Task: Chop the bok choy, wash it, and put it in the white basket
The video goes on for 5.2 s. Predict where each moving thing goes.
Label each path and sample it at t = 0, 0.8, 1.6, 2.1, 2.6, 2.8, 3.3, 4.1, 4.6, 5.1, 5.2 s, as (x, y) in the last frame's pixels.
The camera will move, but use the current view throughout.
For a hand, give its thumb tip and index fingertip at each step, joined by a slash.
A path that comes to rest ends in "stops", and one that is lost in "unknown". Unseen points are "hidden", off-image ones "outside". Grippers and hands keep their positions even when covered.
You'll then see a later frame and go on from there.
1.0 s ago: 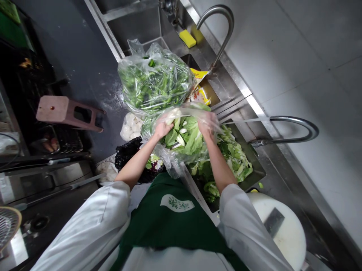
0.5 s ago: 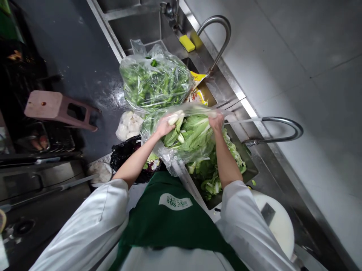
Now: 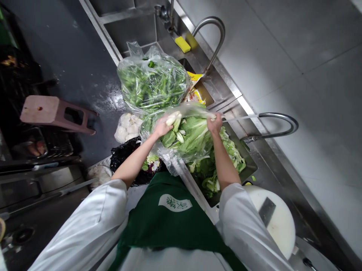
large bunch of bok choy: (193, 134) (271, 181) (255, 233) (257, 230) (252, 219) (252, 218) (258, 229) (269, 239) (270, 237) (262, 234) (266, 239)
black-handled cleaver: (266, 212) (266, 212) (266, 212) (266, 212) (258, 224) (258, 222) (280, 260) (274, 242) (279, 242) (276, 242) (275, 239)
right hand: (209, 118)/(211, 115) (343, 201)/(339, 192) (291, 226)/(286, 219) (256, 251)/(255, 242) (252, 241)/(257, 233) (252, 247)/(259, 240) outside outside outside outside outside

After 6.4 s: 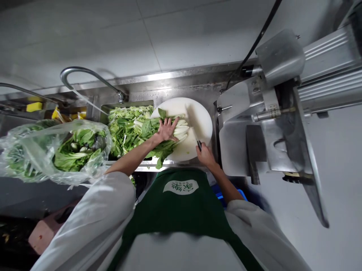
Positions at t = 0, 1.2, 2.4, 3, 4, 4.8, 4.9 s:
large bunch of bok choy: (166, 138) (162, 130) (167, 135) (169, 137) (171, 139) (168, 143) (168, 143)
black-handled cleaver: (193, 128) (189, 116) (189, 120) (190, 119) (191, 119) (189, 125) (191, 123)
left hand: (177, 140)/(177, 116) (175, 134)/(171, 111) (184, 127)/(178, 113) (182, 125)/(173, 113) (187, 144)/(179, 124) (180, 138)/(172, 121) (181, 139)/(171, 122)
right hand: (198, 147)/(200, 147) (196, 132)/(196, 133) (196, 139)/(196, 139) (198, 136)/(199, 137) (199, 135)/(199, 136) (198, 139)/(200, 140) (199, 140)/(201, 140)

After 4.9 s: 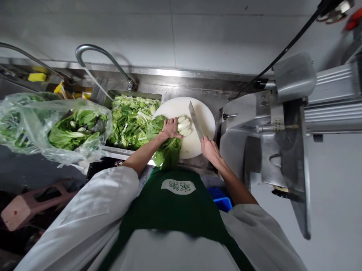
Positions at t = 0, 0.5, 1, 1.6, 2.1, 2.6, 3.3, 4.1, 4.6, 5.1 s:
large bunch of bok choy: (170, 138) (168, 138) (168, 137) (171, 134) (172, 134) (169, 135) (175, 129) (180, 123) stops
black-handled cleaver: (196, 123) (187, 122) (183, 116) (198, 118) (174, 124) (168, 118) (177, 130) (207, 132) (213, 142) (195, 143)
left hand: (182, 137)/(176, 118) (183, 137)/(177, 118) (182, 138)/(177, 119) (179, 112)/(175, 105) (168, 123)/(164, 120) (171, 130)/(164, 122) (167, 139)/(163, 128) (167, 107)/(159, 101) (187, 138)/(182, 117) (186, 137)/(182, 117)
right hand: (202, 140)/(202, 141) (197, 139)/(197, 139) (190, 131)/(191, 133) (204, 134)/(205, 136) (182, 139)/(184, 141) (177, 130)/(180, 133) (185, 144)/(187, 145) (210, 154)/(210, 156) (213, 161)/(213, 163) (202, 161)/(202, 163)

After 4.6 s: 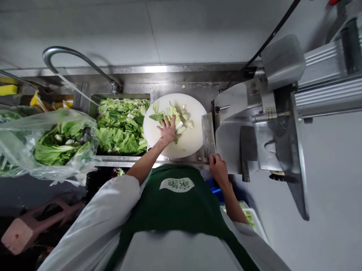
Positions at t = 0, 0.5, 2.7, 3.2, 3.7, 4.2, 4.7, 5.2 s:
black-handled cleaver: (209, 137) (191, 140) (201, 140) (199, 132) (173, 130) (104, 177) (166, 128) (173, 128)
bok choy stem trimmings: (188, 118) (188, 118) (188, 118) (191, 124) (174, 134) (84, 195) hidden hidden
clear plastic bag of bok choy: (54, 145) (54, 145) (54, 145) (54, 145) (54, 145) (54, 145) (41, 153) (53, 149)
left hand: (182, 136)/(173, 116) (181, 136)/(174, 116) (187, 85)/(187, 85) (195, 123)/(196, 118) (176, 132)/(174, 128) (79, 194)/(77, 196) (74, 162)/(76, 155) (73, 150)/(70, 145)
right hand: (211, 157)/(211, 159) (200, 159)/(200, 160) (203, 153)/(201, 157) (198, 144)/(195, 149) (176, 148)/(176, 150) (120, 181)/(126, 182) (170, 145)/(177, 139) (175, 146)/(181, 141)

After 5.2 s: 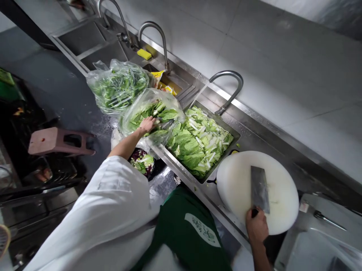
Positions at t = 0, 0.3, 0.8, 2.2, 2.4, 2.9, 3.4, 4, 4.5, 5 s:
black-handled cleaver: (260, 190) (259, 190) (259, 190) (257, 188) (260, 189) (281, 216) (284, 208) (278, 209) stops
small bunch of bok choy: hidden (153, 123) (152, 119) (185, 128) (198, 131) (245, 189) (243, 188) (241, 188) (235, 186) (235, 186)
right hand: (250, 209)/(257, 208) (249, 209)/(258, 209) (248, 208)/(257, 208) (249, 207)/(258, 204) (256, 211)/(262, 204) (288, 240)/(281, 230) (281, 231)/(282, 222) (361, 260)/(344, 250) unknown

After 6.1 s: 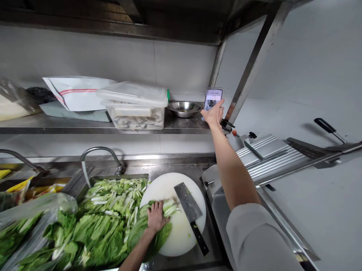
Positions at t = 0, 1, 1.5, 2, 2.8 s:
small bunch of bok choy: (153, 224) (153, 224) (153, 223) (154, 221) (160, 218)
smartphone: (213, 102) (211, 105) (209, 111) (212, 113) (216, 116)
left hand: (166, 217)/(162, 202) (167, 217)/(162, 202) (168, 217)/(162, 203) (169, 217)/(162, 203) (176, 221)/(170, 198)
right hand: (201, 110)/(222, 99) (201, 113)/(217, 105) (200, 115)/(215, 112) unknown

